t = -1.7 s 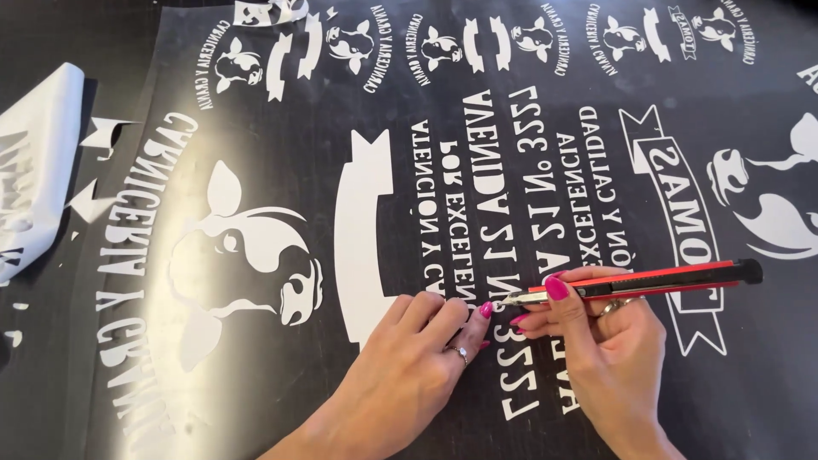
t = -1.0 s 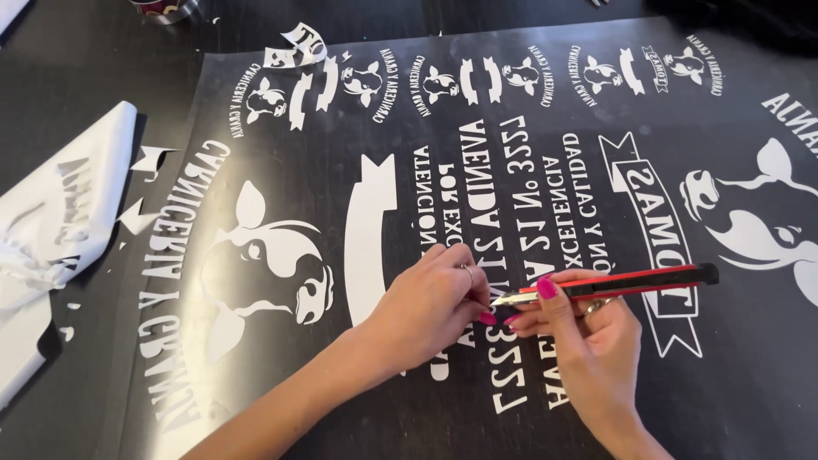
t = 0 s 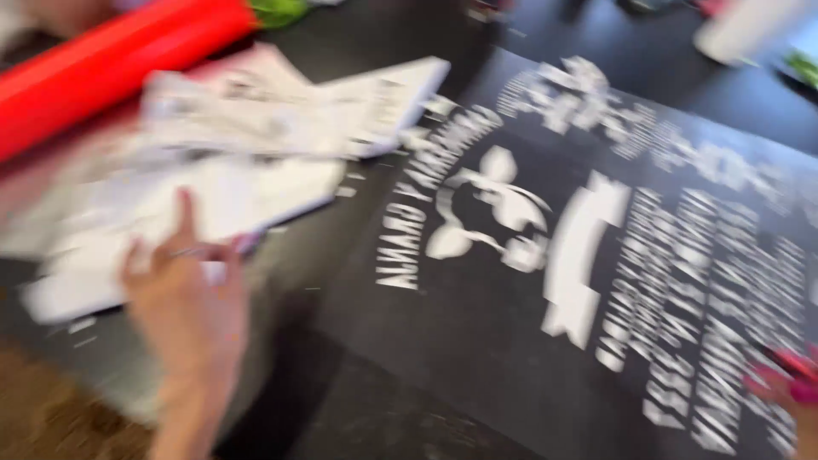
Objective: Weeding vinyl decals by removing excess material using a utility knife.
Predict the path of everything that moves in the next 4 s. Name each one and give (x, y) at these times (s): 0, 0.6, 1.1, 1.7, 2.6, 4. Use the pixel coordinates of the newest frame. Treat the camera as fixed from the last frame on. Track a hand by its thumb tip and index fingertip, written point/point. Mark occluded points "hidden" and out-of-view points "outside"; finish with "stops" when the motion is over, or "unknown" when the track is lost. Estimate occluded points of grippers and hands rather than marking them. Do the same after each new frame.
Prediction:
red and black utility knife: (792, 364) (813, 379) (789, 371) (788, 370) (787, 370) outside
left hand: (237, 234)/(210, 197) (636, 359)/(648, 341) (635, 348)/(642, 338) (643, 348)/(633, 341) (636, 353)/(650, 334) (608, 368)/(602, 363)
right hand: (812, 382)/outside (733, 350)/(718, 344) (712, 343)/(692, 349) (711, 342)/(689, 353) (707, 343)/(681, 357) (737, 370)/(736, 370)

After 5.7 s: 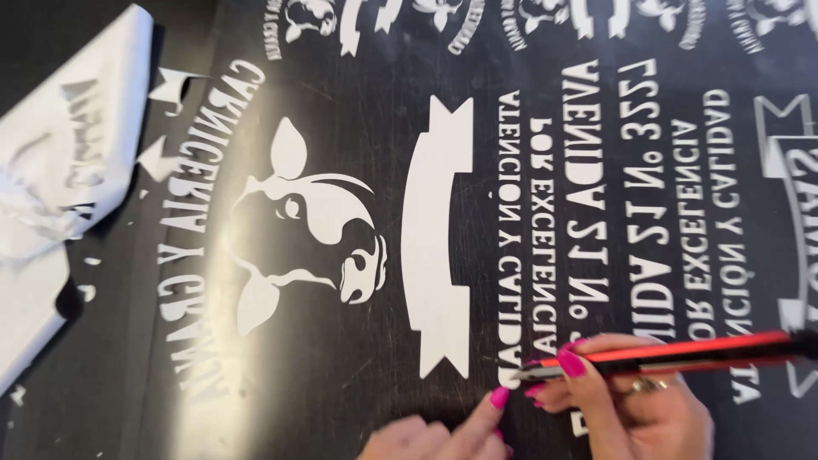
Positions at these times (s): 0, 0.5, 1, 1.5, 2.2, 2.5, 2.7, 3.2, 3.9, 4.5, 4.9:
red and black utility knife: (677, 356) (668, 360) (666, 369) (664, 368) (696, 356) outside (679, 339) (679, 327) (670, 338) (662, 333) (675, 338)
right hand: (569, 349)/(565, 356) (581, 365)/(569, 363) (577, 373)/(567, 368) (572, 373)/(567, 368) (627, 362)/(598, 341) (702, 363)/(678, 340) (591, 339)/(590, 332) (588, 326)/(586, 323) (584, 339)/(574, 336) (580, 334)/(576, 329) (587, 334)/(578, 335)

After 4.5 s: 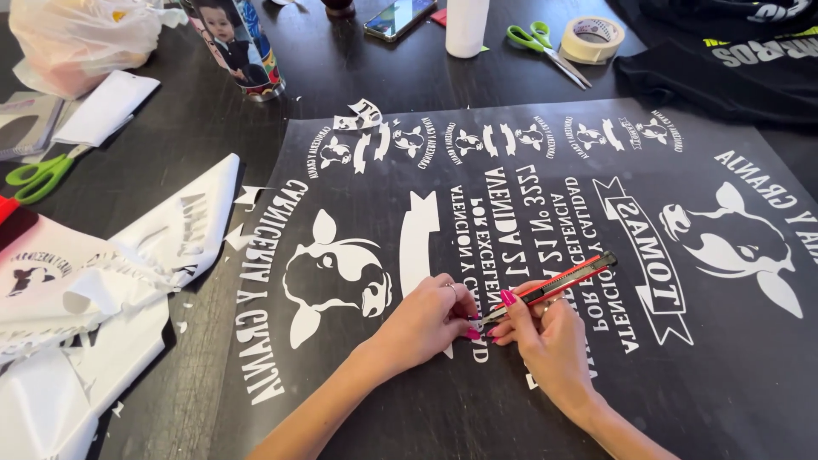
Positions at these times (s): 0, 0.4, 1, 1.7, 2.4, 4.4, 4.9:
red and black utility knife: (550, 287) (554, 287) (543, 288) (546, 285) (543, 284) (599, 197) (538, 205)
left hand: (467, 322)/(472, 318) (465, 319)/(469, 324) (441, 334)/(455, 334) (448, 371)/(458, 343) (444, 372)/(456, 357) unknown
right hand: (507, 296)/(508, 300) (509, 293)/(508, 301) (503, 302)/(505, 304) (502, 296)/(506, 298) (499, 296)/(501, 302) (540, 193)/(538, 191) (486, 214)/(485, 208)

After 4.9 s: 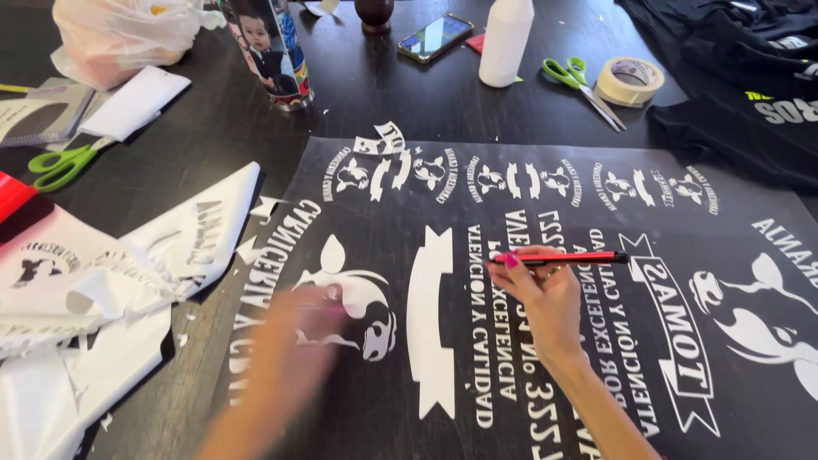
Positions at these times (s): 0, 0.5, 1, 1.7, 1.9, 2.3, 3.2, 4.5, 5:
red and black utility knife: (562, 259) (541, 256) (543, 257) (572, 255) (553, 261) (547, 264) (547, 264) hidden (580, 361)
left hand: (323, 324)/(334, 288) (454, 310)/(462, 289) (453, 310)/(462, 293) (454, 309)/(461, 294) (449, 303)/(452, 295) (449, 306)/(454, 292) (457, 304)/(458, 292) (471, 326)/(447, 336) (437, 376)/(450, 346)
right hand: (507, 261)/(506, 254) (498, 261)/(498, 263) (499, 261)/(501, 265) (528, 250)/(526, 254) (509, 261)/(502, 268) (503, 262)/(497, 274) (503, 263)/(496, 274) outside (523, 364)/(522, 364)

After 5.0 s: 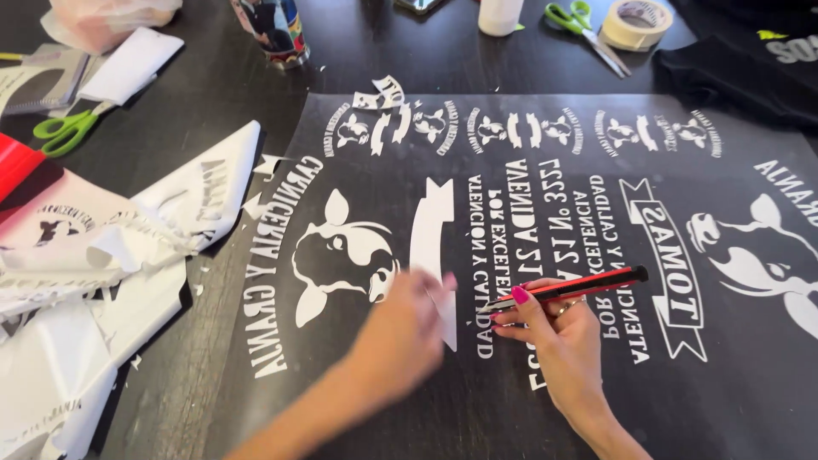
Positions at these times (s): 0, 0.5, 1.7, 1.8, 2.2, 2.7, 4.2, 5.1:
red and black utility knife: (569, 289) (556, 294) (531, 374) (503, 381) (607, 249) (557, 251) (555, 249) (588, 284)
left hand: (435, 310)/(447, 283) (461, 370)/(465, 316) (204, 446)/(139, 448) (298, 435)/(257, 435) (462, 309)/(469, 285) (462, 302)/(469, 285) (459, 303)/(469, 285) (463, 283)/(459, 286)
right hand: (515, 293)/(515, 295) (505, 297)/(507, 300) (458, 388)/(463, 380) (446, 387)/(450, 373) (554, 242)/(558, 244) (513, 257)/(516, 259) (511, 255)/(509, 260) (521, 274)/(530, 260)

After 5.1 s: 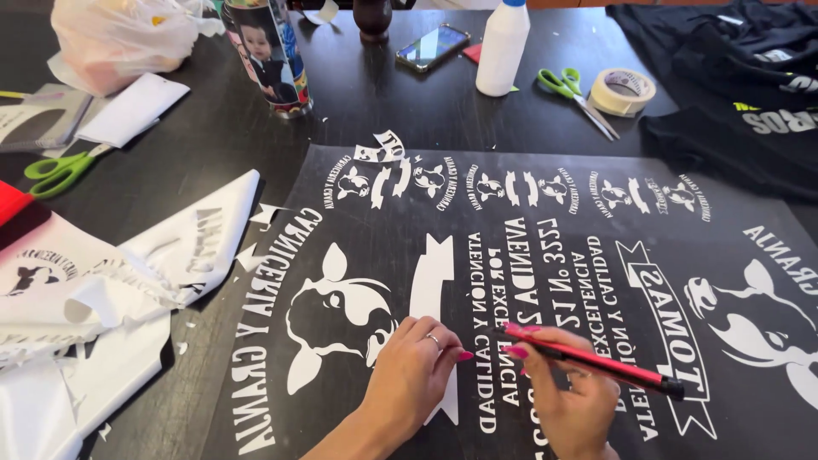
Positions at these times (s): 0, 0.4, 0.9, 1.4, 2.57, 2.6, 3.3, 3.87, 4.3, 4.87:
red and black utility knife: (591, 360) (577, 281) (557, 259) (558, 260) (554, 260) (554, 260) (553, 264) (550, 263) (552, 263) (558, 262)
left hand: (460, 349)/(457, 351) (447, 318)/(449, 327) (447, 312)/(465, 304) (450, 313)/(461, 306) (437, 323)/(461, 312) (436, 323)/(461, 313) (466, 289)/(472, 288) (450, 290)/(464, 289) (450, 292)/(465, 289) (457, 293)/(467, 288)
right hand: (521, 346)/(530, 330) (541, 280)/(538, 288) (515, 264)/(512, 268) (516, 261)/(514, 268) (513, 259)/(505, 269) (513, 260)/(505, 269) stops

